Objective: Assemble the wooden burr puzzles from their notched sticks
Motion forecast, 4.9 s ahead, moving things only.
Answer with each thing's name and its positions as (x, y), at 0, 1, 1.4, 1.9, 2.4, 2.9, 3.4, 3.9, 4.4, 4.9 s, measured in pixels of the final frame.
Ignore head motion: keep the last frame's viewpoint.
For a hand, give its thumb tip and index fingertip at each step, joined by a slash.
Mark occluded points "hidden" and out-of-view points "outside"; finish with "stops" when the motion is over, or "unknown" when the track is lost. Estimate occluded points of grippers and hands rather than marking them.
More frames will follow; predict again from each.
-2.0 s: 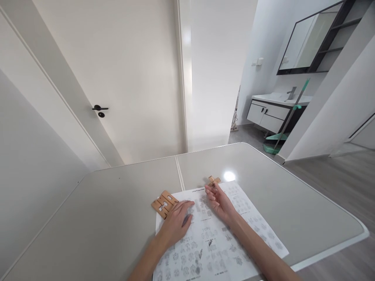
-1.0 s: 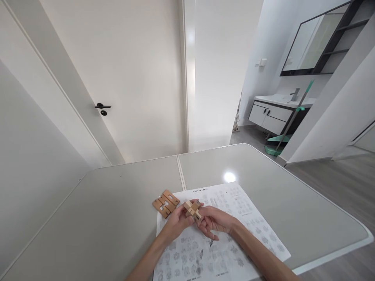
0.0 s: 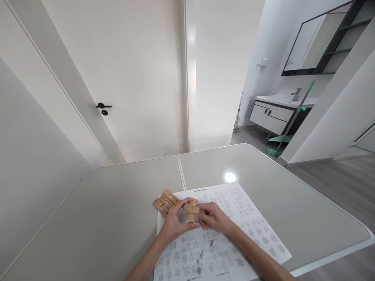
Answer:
short pale notched stick: hidden hidden hidden hidden (199, 221) (206, 216) (203, 216) (200, 209) (202, 214) (198, 211)
short pale C-notched stick: hidden hidden (199, 209) (192, 203) (192, 203) (197, 196) (193, 197) (195, 193) stops
left hand: (200, 225)/(196, 202) (199, 219)/(195, 198) (197, 215)/(192, 197) (195, 214)/(192, 196) (195, 216)/(193, 197) (197, 218)/(192, 198) (202, 226)/(199, 205) (200, 223)/(198, 204) stops
right hand: (194, 214)/(197, 222) (198, 212)/(195, 209) (192, 216)/(189, 204) (194, 209)/(192, 211) (198, 206)/(198, 218) (202, 196)/(206, 213) (198, 199)/(201, 211) (199, 197)/(201, 206) (200, 198)/(199, 206) (201, 196)/(199, 203)

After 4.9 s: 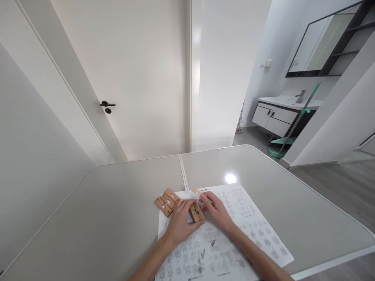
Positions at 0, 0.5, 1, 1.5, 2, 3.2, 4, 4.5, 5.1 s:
brown slotted wooden slat: (173, 196) (173, 196) (173, 196) (176, 199) (176, 203) (170, 202) stops
short pale notched stick: (195, 213) (190, 209) (191, 209) (187, 210) (187, 210) (175, 199) stops
short pale notched stick: (200, 211) (195, 205) (195, 205) (191, 207) (191, 207) (180, 198) stops
short pale C-notched stick: (197, 193) (198, 201) (198, 201) (195, 204) (195, 205) (184, 197) stops
left hand: (202, 222)/(199, 202) (196, 213)/(194, 198) (197, 213)/(194, 198) (176, 195)/(179, 192) (177, 197)/(178, 201) (156, 191)/(160, 188) (155, 189)/(159, 190) (156, 189)/(159, 191) (155, 189)/(159, 194)
right hand: (203, 196)/(202, 202) (200, 204)/(204, 208) (201, 203)/(200, 205) (197, 211)/(194, 206) (192, 219)/(190, 204) (202, 202)/(199, 198) (209, 198)/(207, 200) (208, 198)/(206, 201) (205, 200)/(205, 205)

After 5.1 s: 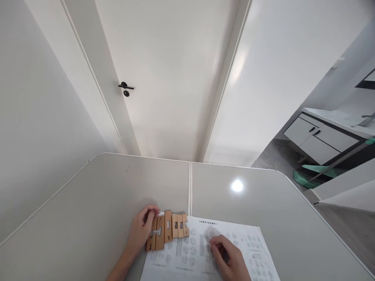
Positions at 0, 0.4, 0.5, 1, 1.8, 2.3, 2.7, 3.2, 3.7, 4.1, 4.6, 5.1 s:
brown C-notched wooden slat: (161, 233) (161, 233) (161, 233) (161, 233) (161, 233) (161, 233) (161, 233) (160, 229) (160, 236) (153, 247) (164, 275) outside
brown slotted wooden slat: (168, 226) (168, 226) (168, 226) (168, 226) (168, 226) (168, 226) (168, 226) (168, 225) (168, 229) (162, 240) (173, 263) outside
left hand: (154, 209)/(158, 214) (155, 209)/(159, 215) (155, 209)/(159, 215) (154, 212)/(160, 215) (153, 211)/(158, 214) (152, 209)/(157, 211) (153, 210)/(158, 211) (165, 239)/(165, 212) (170, 248)/(170, 214) (162, 259)/(163, 226) outside/(176, 249) outside/(212, 270)
right hand: (212, 244)/(209, 246) (212, 246)/(210, 248) (213, 246)/(210, 248) (213, 248)/(211, 248) (214, 247)/(212, 250) (213, 247)/(211, 249) (213, 248)/(211, 251) (216, 268)/(212, 273) outside outside outside outside

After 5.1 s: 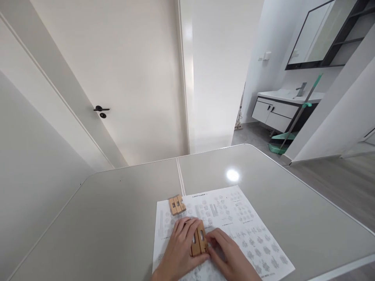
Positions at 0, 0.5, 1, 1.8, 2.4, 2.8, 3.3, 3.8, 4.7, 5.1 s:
brown notched wooden slat: hidden (185, 238) (180, 234) (197, 207) (195, 208) (196, 209) stops
brown slotted wooden slat: (202, 237) (202, 237) (201, 234) (205, 202) (202, 205) (203, 207) (204, 207) (204, 208) (202, 210) (197, 214)
left hand: (206, 257)/(203, 222) (186, 242)/(181, 235) (183, 238)/(176, 245) (191, 207)/(191, 217) (190, 209)/(189, 218) (190, 210)/(190, 218) (190, 210)/(191, 219) (191, 211)/(192, 219) (192, 211)/(195, 220) (193, 213)/(196, 221)
right hand: (210, 247)/(205, 245) (205, 242)/(203, 232) (202, 229)/(205, 232) (207, 192)/(207, 205) (203, 201)/(204, 208) (204, 202)/(208, 211) (202, 201)/(198, 200) (203, 204)/(197, 199) (201, 208)/(195, 201) (197, 214)/(192, 204)

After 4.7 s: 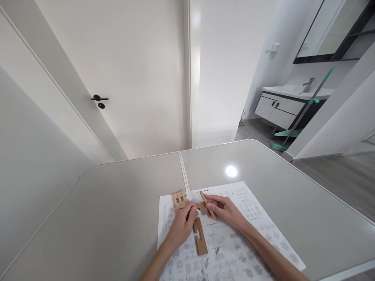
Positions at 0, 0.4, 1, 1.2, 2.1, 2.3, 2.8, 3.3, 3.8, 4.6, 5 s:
brown notched wooden slat: (202, 208) (204, 207) (205, 206) (206, 205) (188, 196) (186, 195) (191, 196) (191, 197) (199, 202) (200, 228) (200, 247)
brown C-notched wooden slat: (200, 237) (200, 237) (200, 237) (200, 237) (201, 235) (203, 218) (210, 197) (208, 203) (207, 209) (204, 219) (201, 234)
brown slotted wooden slat: (208, 205) (203, 210) (204, 210) (204, 209) (189, 196) (187, 194) (191, 198) (191, 199) (195, 204) (193, 222) (192, 237)
left hand: (197, 207)/(200, 215) (199, 208)/(202, 217) (199, 207)/(201, 217) (199, 206)/(201, 215) (185, 198)/(191, 204) (185, 197)/(190, 201) (191, 200)/(195, 199) (193, 202)/(196, 200) (199, 208)/(200, 208) (202, 239)/(207, 236) (200, 256)/(203, 258)
right hand: (208, 204)/(200, 196) (203, 209)/(197, 199) (203, 208)/(196, 200) (204, 205)/(196, 199) (205, 261)/(192, 220) (204, 235)/(198, 205) (217, 201)/(205, 190) (212, 210)/(202, 191) (206, 220)/(201, 194) (210, 234)/(202, 214) (209, 246)/(196, 237)

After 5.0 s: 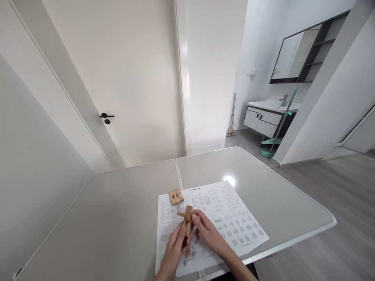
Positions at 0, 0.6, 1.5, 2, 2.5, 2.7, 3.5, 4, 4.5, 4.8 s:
brown notched wooden slat: (189, 221) (189, 224) (190, 221) (218, 193) (228, 186) (226, 185) (221, 187) stops
brown C-notched wooden slat: (189, 212) (186, 218) (184, 215) (221, 190) (231, 184) (229, 183) (223, 184) stops
brown slotted wooden slat: (183, 215) (194, 223) (193, 219) (217, 192) (227, 184) (225, 183) (219, 185) stops
short pale notched stick: (172, 197) (172, 197) (172, 197) (174, 200) (175, 198) (176, 201) (181, 214) (183, 215) stops
short pale notched stick: (176, 197) (176, 197) (176, 197) (178, 198) (178, 197) (180, 199) (185, 212) (187, 213) (186, 215) (189, 216)
short pale C-notched stick: (180, 195) (180, 195) (180, 195) (181, 197) (181, 196) (183, 198) (189, 211) (191, 213) (192, 215) (198, 216)
left hand: (188, 225)/(191, 231) (185, 228)/(187, 238) (185, 226)/(184, 234) (181, 203)/(177, 201) (183, 202)/(178, 190) (185, 204)/(179, 192) (192, 222)/(187, 204) (193, 225)/(190, 205) (188, 226)/(186, 208) (191, 227)/(190, 207)
right hand: (193, 216)/(186, 216) (196, 225)/(195, 224) (198, 223)/(200, 226) (224, 197)/(228, 200) (229, 185)/(236, 190) (226, 185)/(233, 189) (221, 192)/(227, 196) (197, 225)/(192, 210) (193, 226)/(190, 208) (199, 224)/(197, 206)

